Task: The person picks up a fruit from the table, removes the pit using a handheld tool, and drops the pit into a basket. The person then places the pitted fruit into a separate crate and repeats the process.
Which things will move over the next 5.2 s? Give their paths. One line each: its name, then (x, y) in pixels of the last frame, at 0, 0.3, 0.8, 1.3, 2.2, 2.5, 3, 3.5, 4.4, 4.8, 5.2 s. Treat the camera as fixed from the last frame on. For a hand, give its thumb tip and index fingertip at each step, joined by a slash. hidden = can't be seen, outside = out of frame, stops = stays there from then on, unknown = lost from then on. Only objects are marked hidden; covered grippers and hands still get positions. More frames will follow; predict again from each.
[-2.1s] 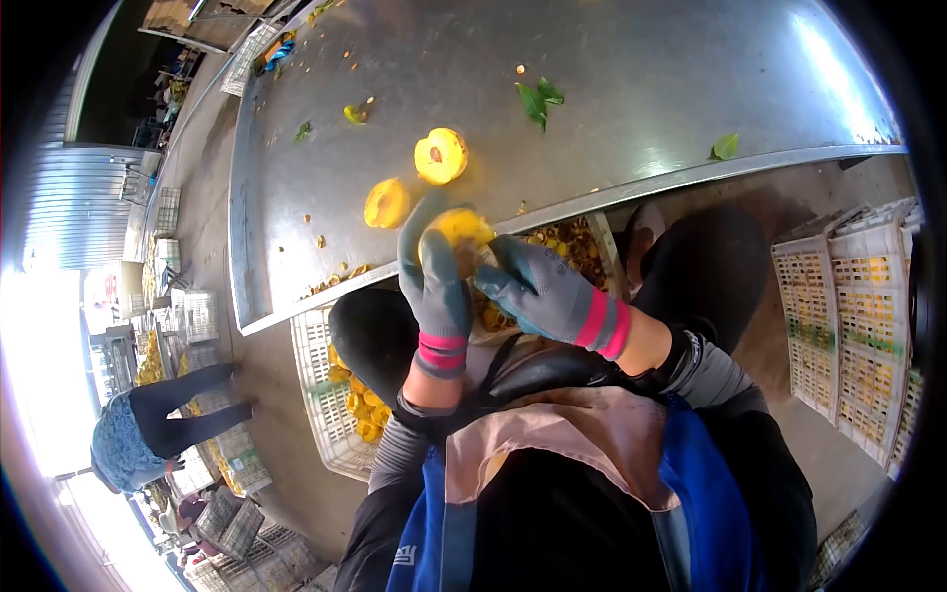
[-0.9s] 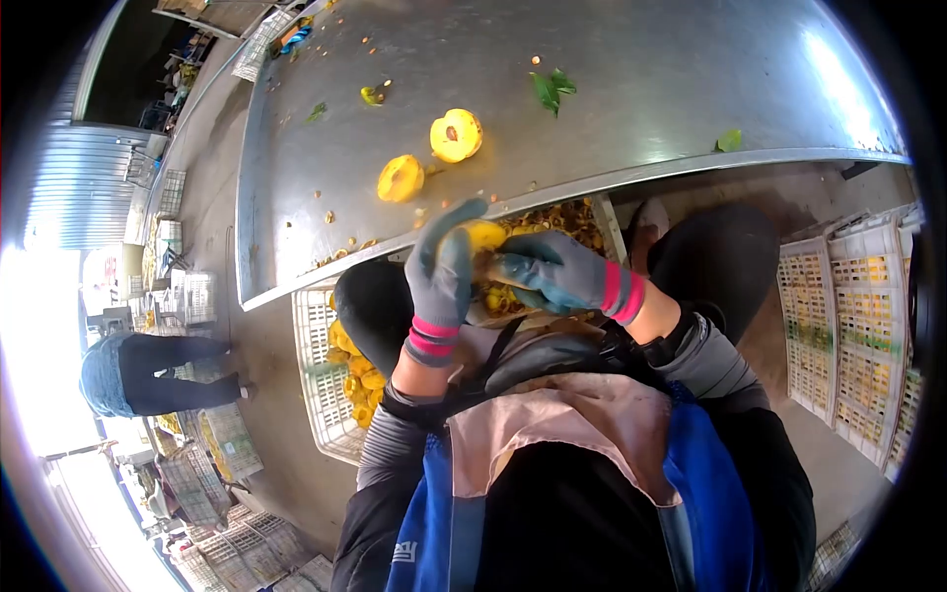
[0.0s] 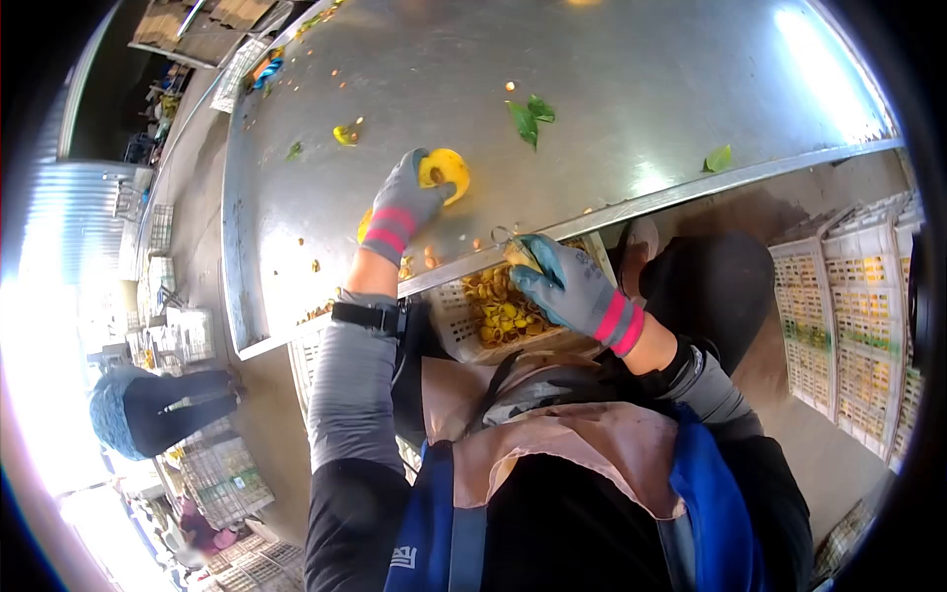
yellow peach half: (445, 175) (477, 187) (466, 248) (472, 247) (479, 268) (483, 268) (489, 276) (477, 260) (479, 274) (474, 296) (412, 317)
wooden-handled pitting tool: (518, 253) (544, 210) (520, 224) (493, 250) (495, 280) (496, 282) (499, 287) (491, 282) (501, 290) stops
left hand: (446, 189)/(423, 153) (474, 206)/(460, 164) (389, 234)/(442, 197) (442, 267)/(434, 208) (456, 262)/(464, 230) (456, 279)/(459, 229) (484, 257)/(477, 219) (460, 254)/(449, 223) (484, 270)/(469, 233) (475, 291)/(471, 254) (373, 306)/(396, 273)
right hand: (513, 276)/(519, 248) (519, 231)/(529, 204) (506, 253)/(517, 223) (488, 283)/(499, 247) (492, 311)/(498, 262) (496, 314)/(495, 266) (503, 309)/(501, 273) (489, 313)/(495, 277) (504, 307)/(496, 276) (504, 325)/(508, 306) (501, 322)/(507, 303)

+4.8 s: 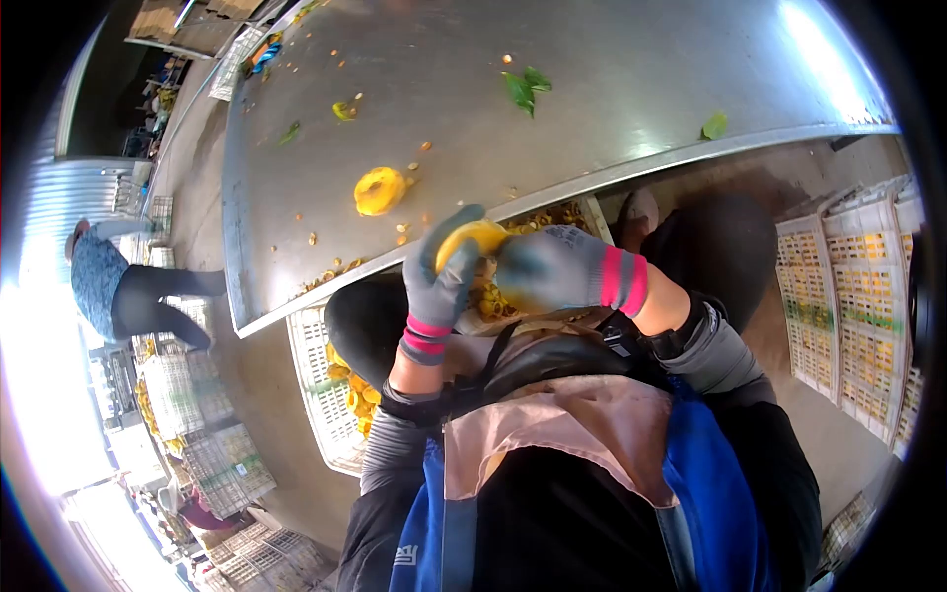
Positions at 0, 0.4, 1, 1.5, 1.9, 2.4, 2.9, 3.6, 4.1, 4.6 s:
yellow peach half: (471, 244) (413, 266) hidden hidden hidden hidden hidden hidden hidden hidden
yellow peach half: (379, 191) (379, 191) (379, 191) (440, 182) (456, 226) (474, 238) (432, 226) (441, 229) (449, 233) (458, 233)
wooden-handled pitting tool: (497, 247) (495, 249) (500, 283) (505, 183) (495, 197) (512, 214) (491, 257) (483, 239) (483, 244) (485, 247)
left hand: (472, 243)/(468, 210) (370, 263)/(393, 235) (324, 224)/(314, 227) (450, 195)/(422, 149) (457, 213)/(449, 172) (482, 234)/(474, 199) (406, 213)/(411, 176) (415, 229)/(415, 192) (414, 220)/(429, 189) (442, 209)/(442, 188)
right hand: (502, 279)/(506, 264) (499, 277)/(506, 261) (501, 300)/(506, 275) (486, 208)/(488, 180) (477, 227)/(479, 181) (497, 234)/(502, 203) (491, 288)/(493, 242) (475, 268)/(486, 231) (482, 270)/(494, 235) (488, 277)/(498, 242)

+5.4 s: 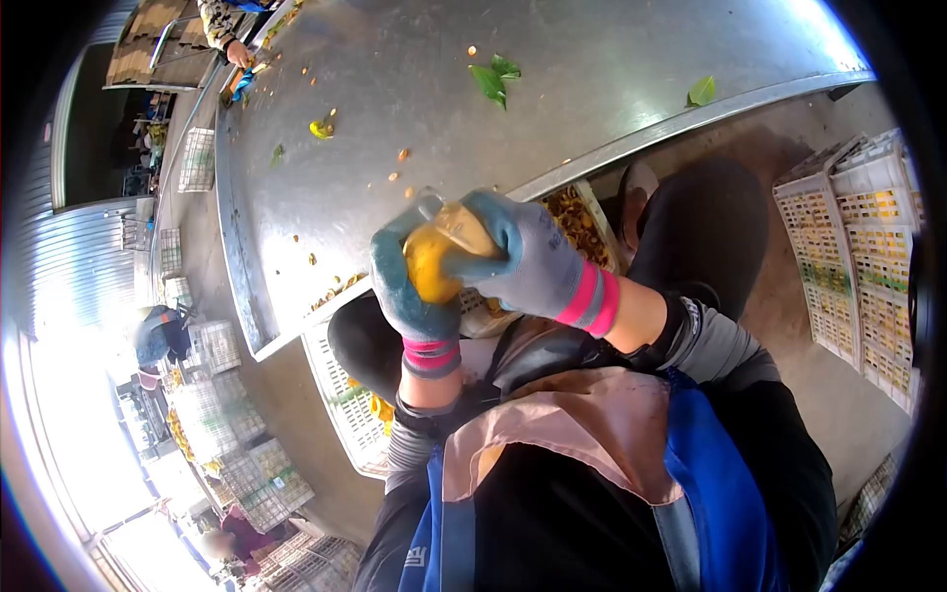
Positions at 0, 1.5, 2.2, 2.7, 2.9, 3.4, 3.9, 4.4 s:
yellow peach half: (434, 260) (426, 256) (411, 251) (416, 249) (419, 250) (419, 253) (417, 256) (421, 262)
wooden-handled pitting tool: (463, 229) (456, 265) (444, 265) (450, 253) (450, 270) stops
left hand: (425, 240)/(418, 219) (352, 225)/(420, 199) (366, 267)/(381, 209) (368, 247)/(392, 207) (374, 251)/(390, 211) (367, 251)/(394, 211) (366, 254)/(395, 214) (390, 258)/(420, 206)
right hand: (450, 262)/(446, 222) (458, 287)/(460, 269) (447, 280)/(441, 293) (455, 273)/(461, 248) (455, 291)/(459, 260) (453, 298)/(452, 262) (452, 301)/(452, 264) (445, 290)/(446, 292)

